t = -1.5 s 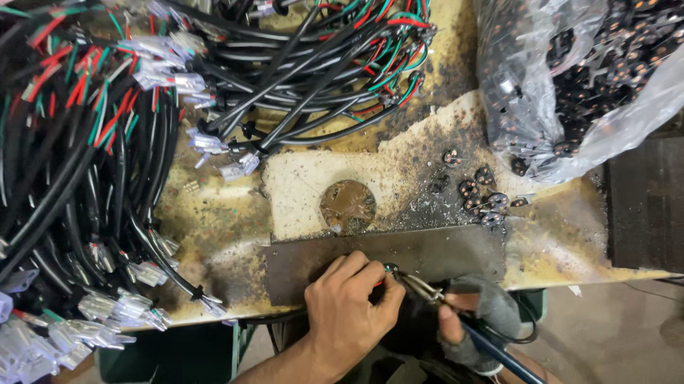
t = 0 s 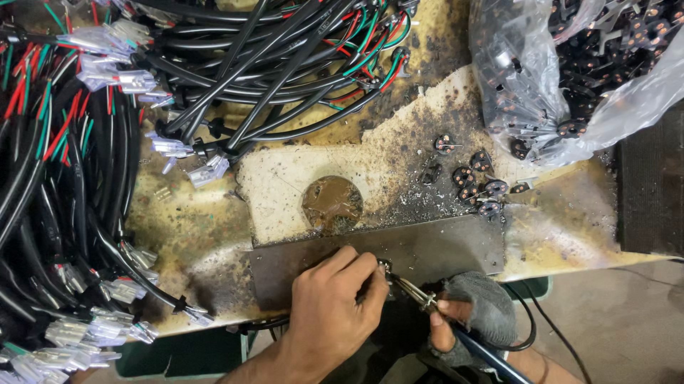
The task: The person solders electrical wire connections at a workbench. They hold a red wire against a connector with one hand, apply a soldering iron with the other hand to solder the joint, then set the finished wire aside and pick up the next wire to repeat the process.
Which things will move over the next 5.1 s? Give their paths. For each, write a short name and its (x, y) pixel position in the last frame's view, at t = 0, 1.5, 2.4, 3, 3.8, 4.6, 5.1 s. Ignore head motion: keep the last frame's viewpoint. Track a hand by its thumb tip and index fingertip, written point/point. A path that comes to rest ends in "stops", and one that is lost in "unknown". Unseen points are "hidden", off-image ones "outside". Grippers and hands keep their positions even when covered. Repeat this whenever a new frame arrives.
soldering iron with blue handle: (462, 335) (454, 324) (489, 327) (480, 319) (480, 327) (493, 273) (478, 272)
black cable with red and green wires: (370, 279) (370, 279) (386, 275) (386, 266) (386, 268) hidden hidden
left hand: (382, 273)/(371, 278) (380, 278)/(368, 282) (394, 278)/(382, 282) (390, 270)/(377, 272) (390, 275)/(378, 276) (387, 275)/(374, 275) (390, 265)/(379, 265)
right hand: (430, 313)/(435, 305) (431, 304)/(439, 299) (464, 311)/(470, 291) (456, 300)/(462, 288) (452, 313)/(455, 295) (457, 253)/(469, 241) (447, 265)/(469, 248)

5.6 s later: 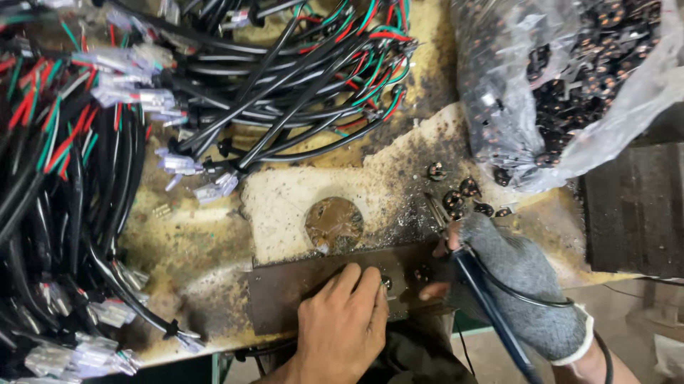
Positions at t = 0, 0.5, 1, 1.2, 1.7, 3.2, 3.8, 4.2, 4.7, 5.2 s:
soldering iron with blue handle: (468, 270) (449, 266) (445, 312) (453, 312) (449, 316) (438, 288) (430, 273) (419, 287) (421, 285) (445, 282)
black cable with red and green wires: hidden hidden hidden hidden hidden hidden hidden hidden (7, 199) (371, 288)
small round black connector: (423, 274) (411, 282) (397, 291) (399, 292) (396, 295) (397, 276) (391, 262) (380, 258) (386, 271) (386, 271)
left hand: (382, 291)/(372, 291) (380, 289)/(370, 288) (382, 298)/(372, 297) (384, 295)/(374, 292) (383, 296)/(373, 294) (378, 286)/(368, 280) (283, 240)/(280, 234) (125, 246)/(97, 258) (43, 272)/(11, 249) (364, 306)/(358, 293)
right hand: (426, 291)/(453, 249) (465, 212)/(446, 233) (455, 276)/(447, 288) (427, 304)/(450, 293) (463, 285)/(458, 291) (395, 273)/(434, 258) (400, 257)/(427, 248) (430, 248)/(418, 257) (385, 295)/(429, 253) (407, 264)/(438, 256)

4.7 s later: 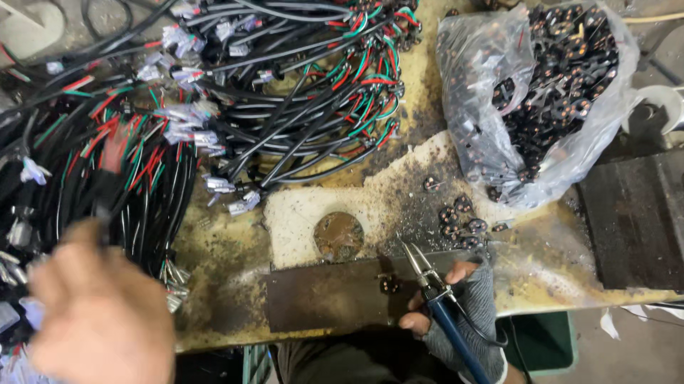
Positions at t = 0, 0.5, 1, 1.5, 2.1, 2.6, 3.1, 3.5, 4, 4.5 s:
soldering iron with blue handle: (441, 311) (468, 310) (468, 311) (469, 312) (460, 315) (452, 323) (444, 318) (460, 332) (468, 366) (480, 380)
black cable with red and green wires: (103, 219) (392, 313) (374, 313) (381, 321) (369, 327) (350, 313) (343, 288) (364, 327) (373, 324) (377, 322)
left hand: (119, 277)/(101, 257) (384, 330)/(379, 317) (390, 309)/(386, 300) (402, 318)/(402, 319) (402, 319)/(398, 309) (368, 292)/(361, 288) (355, 271)/(346, 278) (388, 314)/(381, 313) (395, 310)/(382, 310) (399, 311)/(384, 315)
right hand: (405, 320)/(449, 278) (428, 291)/(459, 282) (419, 299)/(459, 281) (424, 307)/(461, 282) (416, 306)/(454, 287) (410, 309)/(445, 294) (449, 284)/(440, 291) (424, 346)/(463, 284) (448, 351)/(460, 343) (435, 366)/(444, 372)

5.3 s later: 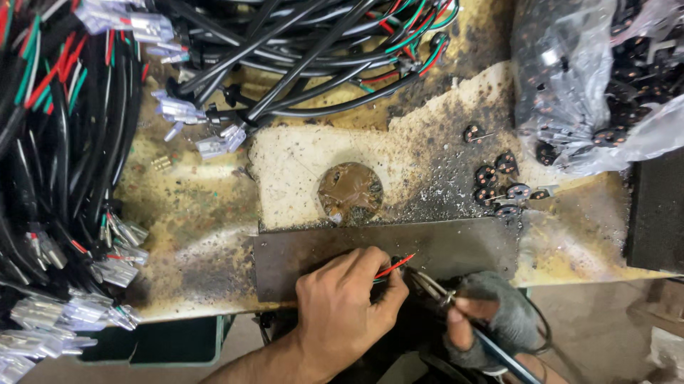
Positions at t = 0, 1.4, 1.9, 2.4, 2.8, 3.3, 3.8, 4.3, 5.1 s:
soldering iron with blue handle: (476, 331) (448, 300) (446, 305) (449, 276) (452, 271) (448, 269) (434, 275) (426, 279) (411, 277)
black cable with red and green wires: (376, 279) (381, 267) (385, 268) (374, 266) (360, 277) (361, 287) (317, 247) (330, 269) (337, 277)
small round black connector: (399, 265) (399, 265) (400, 262) (400, 260) (402, 259) (379, 252) (360, 246) (382, 277) (381, 265)
left hand: (398, 273)/(383, 270) (399, 262)/(384, 261) (400, 264)/(384, 263) (395, 266)/(381, 256) (386, 258)/(380, 249) (386, 263)/(385, 252) (332, 223)/(320, 238) (353, 249)/(338, 260) (365, 273)/(353, 272)
right hand: (459, 318)/(466, 306) (438, 289)/(441, 278) (428, 303)/(430, 292) (404, 256)/(435, 244) (413, 248)/(449, 243) (402, 252)/(440, 234) (391, 262)/(427, 242) (378, 278)/(418, 247) (413, 243)/(406, 253)

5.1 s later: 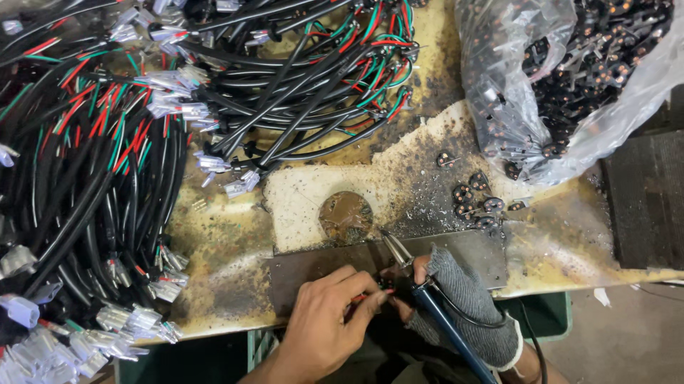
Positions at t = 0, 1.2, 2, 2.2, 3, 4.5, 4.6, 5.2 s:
soldering iron with blue handle: (430, 303) (482, 363) (490, 351) (490, 351) (476, 350) (504, 211) (506, 214) (464, 300)
black cable with red and green wires: (354, 304) (384, 302) (382, 302) (382, 301) (378, 298) (381, 284) stops
small round black connector: (386, 284) (401, 285) (397, 286) (397, 285) (393, 284) (394, 273) stops
left hand: (380, 298)/(369, 299) (404, 292)/(390, 301) (399, 293)/(383, 299) (398, 294)/(383, 296) (393, 291)/(378, 293) (395, 279)/(380, 280) stops
right hand: (428, 270)/(422, 280) (453, 347)/(453, 363) (461, 332)/(468, 321) (456, 334)/(463, 327) (448, 334)/(454, 320) (521, 174)/(498, 194) (497, 183)/(491, 185) (455, 267)/(455, 259)

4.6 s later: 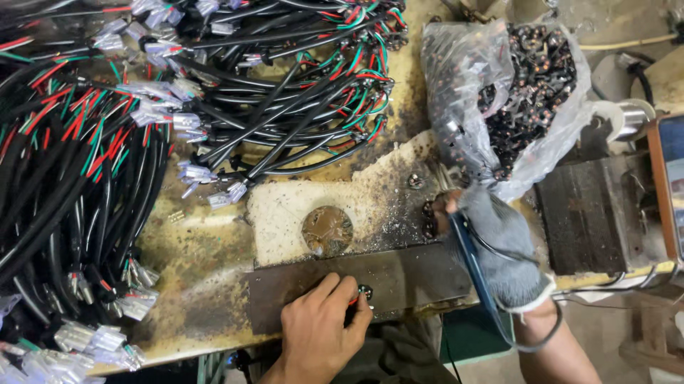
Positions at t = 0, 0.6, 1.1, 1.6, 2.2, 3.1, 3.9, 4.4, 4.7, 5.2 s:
soldering iron with blue handle: (462, 235) (428, 316) (495, 288) (431, 311) (427, 306) (418, 293) (442, 297) (435, 307) (429, 305) (420, 310)
black cable with red and green wires: (352, 303) (354, 304) (353, 306) (364, 311) (360, 305) hidden hidden hidden hidden hidden
black cable with red and green wires: hidden hidden hidden hidden hidden hidden (365, 320) (346, 317) (371, 312) (338, 324)
small round black connector: (431, 227) (431, 227) (431, 227) (396, 294) (394, 291) (376, 280) (379, 285) stops
left hand: (365, 296)/(351, 297) (367, 298)/(352, 301) (365, 299)/(352, 302) (372, 302)/(362, 304) (371, 301)/(353, 295) (96, 236)/(86, 255) (361, 335)/(351, 330) (367, 298)/(365, 312) (379, 313)/(371, 303) (364, 311)/(360, 306)
right hand: (453, 206)/(448, 208) (419, 284)/(419, 277) (538, 251)/(510, 252) (391, 306)/(426, 279) (389, 293)/(419, 271) (380, 283)/(416, 266) (393, 296)/(432, 269) (397, 302)/(430, 284) (393, 305)/(422, 278) (383, 294)/(413, 282)

